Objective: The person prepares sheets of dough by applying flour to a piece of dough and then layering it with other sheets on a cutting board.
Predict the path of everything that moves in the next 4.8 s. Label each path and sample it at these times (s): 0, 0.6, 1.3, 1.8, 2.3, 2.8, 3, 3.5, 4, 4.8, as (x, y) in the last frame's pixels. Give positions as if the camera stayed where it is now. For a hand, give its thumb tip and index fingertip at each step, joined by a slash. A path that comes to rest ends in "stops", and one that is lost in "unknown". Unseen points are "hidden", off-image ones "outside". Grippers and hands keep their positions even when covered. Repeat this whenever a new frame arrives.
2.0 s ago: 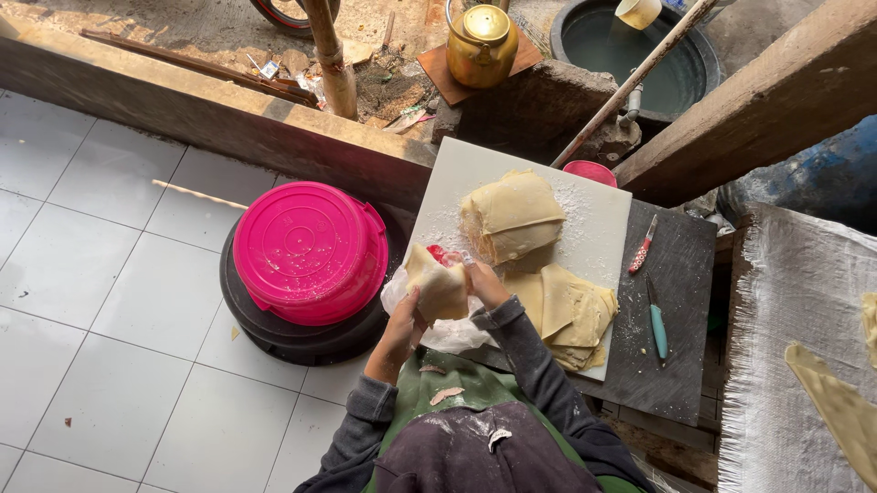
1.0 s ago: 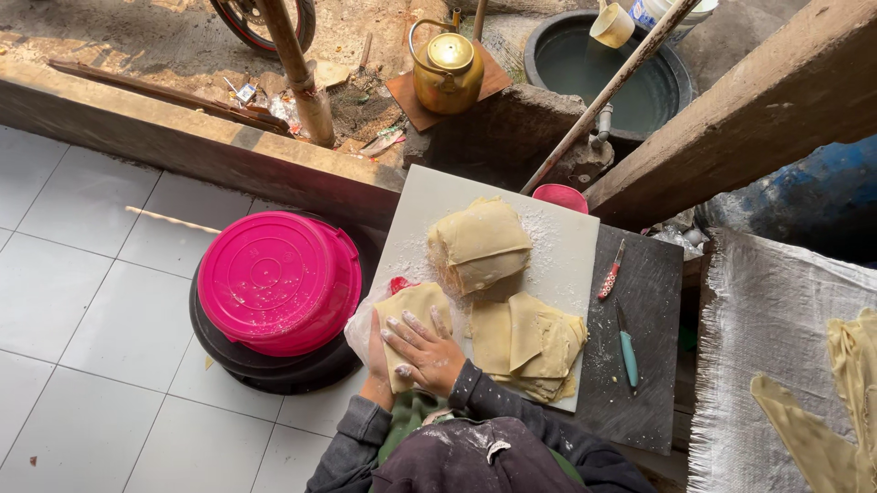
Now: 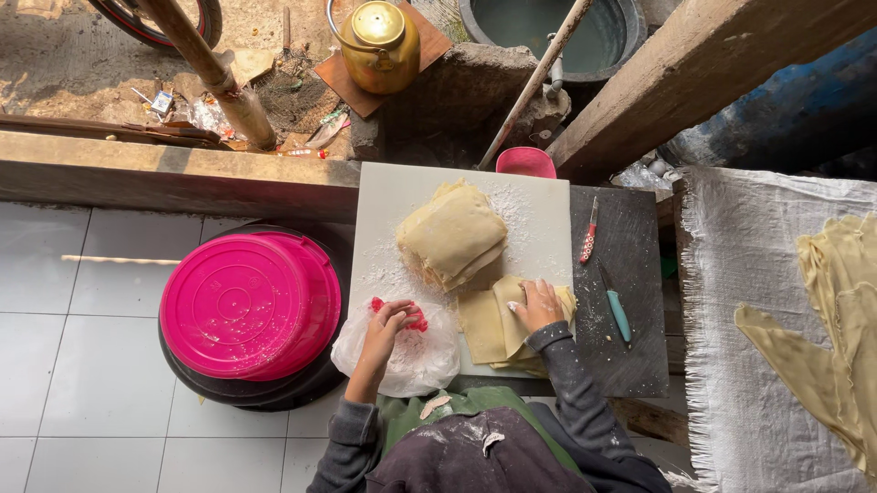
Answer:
small irregular dough sheet: (514, 310) (511, 318) (446, 329) (305, 406) (329, 397) (385, 354) (377, 358) (398, 349) (397, 386) (458, 238)
left hand: (400, 313)/(408, 301) (395, 331)/(406, 319) (404, 344)/(428, 325) (267, 416)/(301, 376) (302, 396)/(333, 365) (333, 370)/(370, 344) (356, 369)/(380, 348) (358, 359)/(377, 342) (378, 366)/(403, 351) (430, 304)/(437, 285)
right hand: (513, 305)/(523, 286) (502, 321)/(523, 307) (448, 366)/(455, 363) (402, 373)/(395, 368) (377, 370)/(371, 357) (358, 404)/(346, 371) (392, 343)/(391, 322) (383, 387)/(385, 380) (393, 354)/(384, 327) (492, 242)/(500, 224)

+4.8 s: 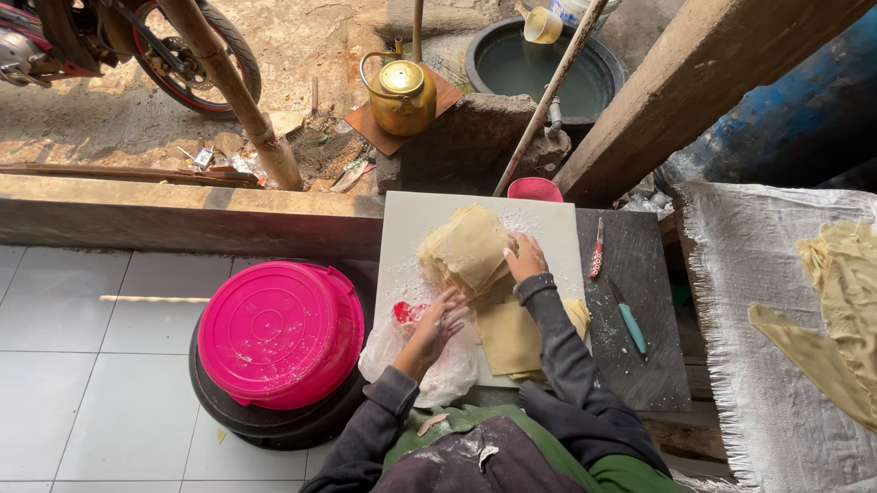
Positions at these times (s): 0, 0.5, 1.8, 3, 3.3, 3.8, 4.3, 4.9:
large square dough sheet: (510, 336) (518, 342) (350, 397) (405, 390) (416, 387) (396, 378) (399, 359) (459, 248)
left hand: (450, 302)/(455, 288) (413, 322)/(431, 310) (337, 381)/(347, 354) (391, 368)/(413, 350) (396, 356)/(420, 341) (398, 378)/(408, 354) (394, 341)/(409, 318) (462, 317)/(472, 313)
right hand: (506, 249)/(513, 231) (536, 329)/(544, 316) (427, 355)/(425, 356) (394, 409)/(374, 379) (431, 344)/(434, 333) (386, 426)/(364, 409) (434, 330)/(429, 307) (514, 230)/(512, 214)

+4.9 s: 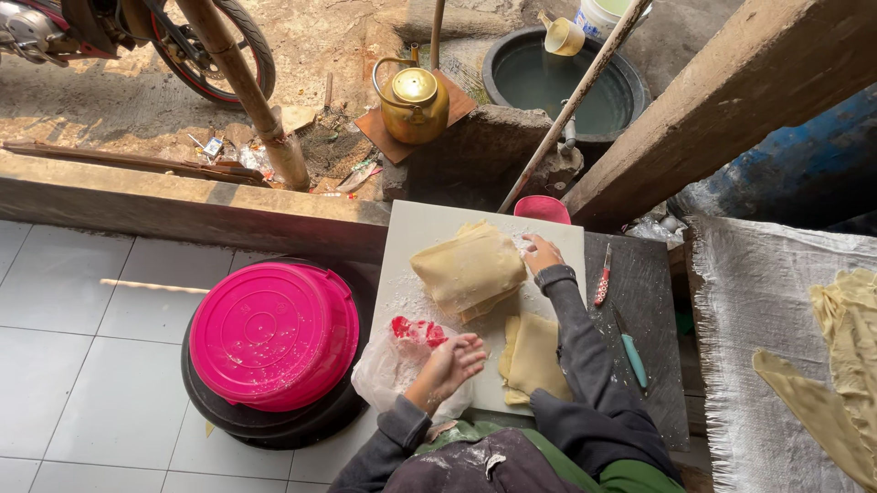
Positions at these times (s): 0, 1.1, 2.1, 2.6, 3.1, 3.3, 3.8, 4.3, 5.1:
square dough sheet: (536, 353) (541, 359) (446, 386) (392, 406) (432, 394) (446, 393) (408, 394) (410, 394) (412, 423)
left hand: (465, 340)/(475, 336) (431, 348)/(448, 341) (406, 388)/(440, 378) (355, 403)/(388, 384) (372, 397)/(407, 385) (403, 419)/(406, 384) (412, 430)/(413, 403) (385, 419)/(393, 393) (411, 423)/(412, 416)
right hand: (526, 252)/(526, 235) (550, 338)/(566, 325) (416, 442)/(415, 421) (435, 395)/(436, 358) (457, 380)/(450, 359) (445, 399)/(440, 370) (417, 417)/(408, 409) (444, 378)/(422, 393) (430, 411)/(415, 397)

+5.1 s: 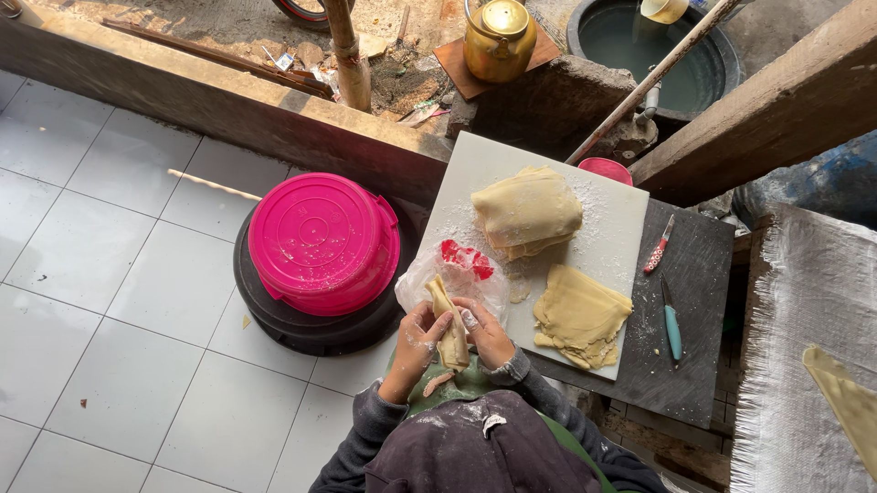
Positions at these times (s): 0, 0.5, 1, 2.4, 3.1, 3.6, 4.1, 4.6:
square dough sheet: (447, 323) (450, 306) (443, 323) (372, 341) (415, 317) (431, 324) (449, 295) (450, 305)
thin dough sheet: hidden (465, 300) (468, 326) (566, 301) stops
left hand: (450, 316)/(450, 313) (440, 317)/(445, 302) (443, 317)/(450, 314) (388, 333)/(390, 303) (447, 309)/(438, 269) (457, 321)/(452, 293) (385, 289)/(398, 270) (418, 287)/(454, 275)
right hand: (466, 315)/(453, 303) (482, 305)/(471, 302) (471, 324)/(464, 310) (465, 303)/(462, 299) (432, 298)/(430, 266) (443, 270)/(436, 281) (435, 303)/(430, 302) (444, 303)/(438, 271)

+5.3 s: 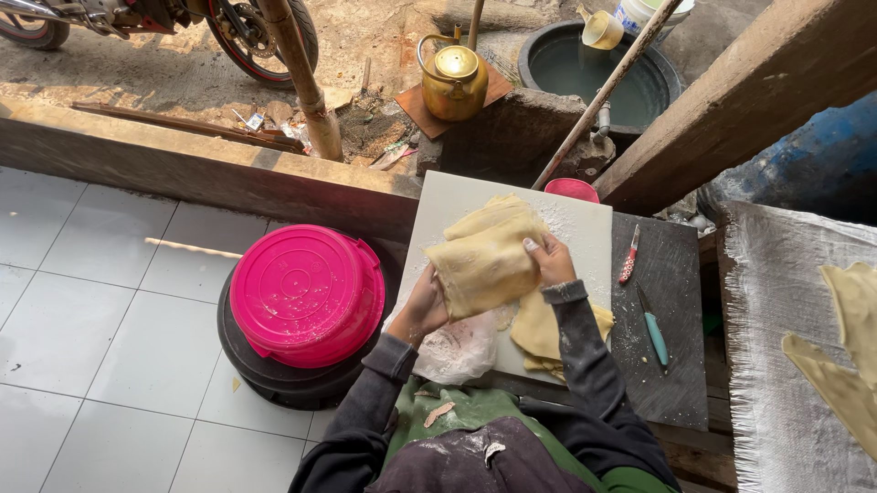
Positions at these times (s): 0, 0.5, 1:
square dough sheet: (485, 266) (507, 227) (507, 227)
left hand: (434, 257)/(470, 256) (448, 306)/(467, 302) (444, 314)/(465, 314)
right hand: (528, 241)/(524, 231) (556, 309)/(566, 285) (539, 314)/(546, 300)

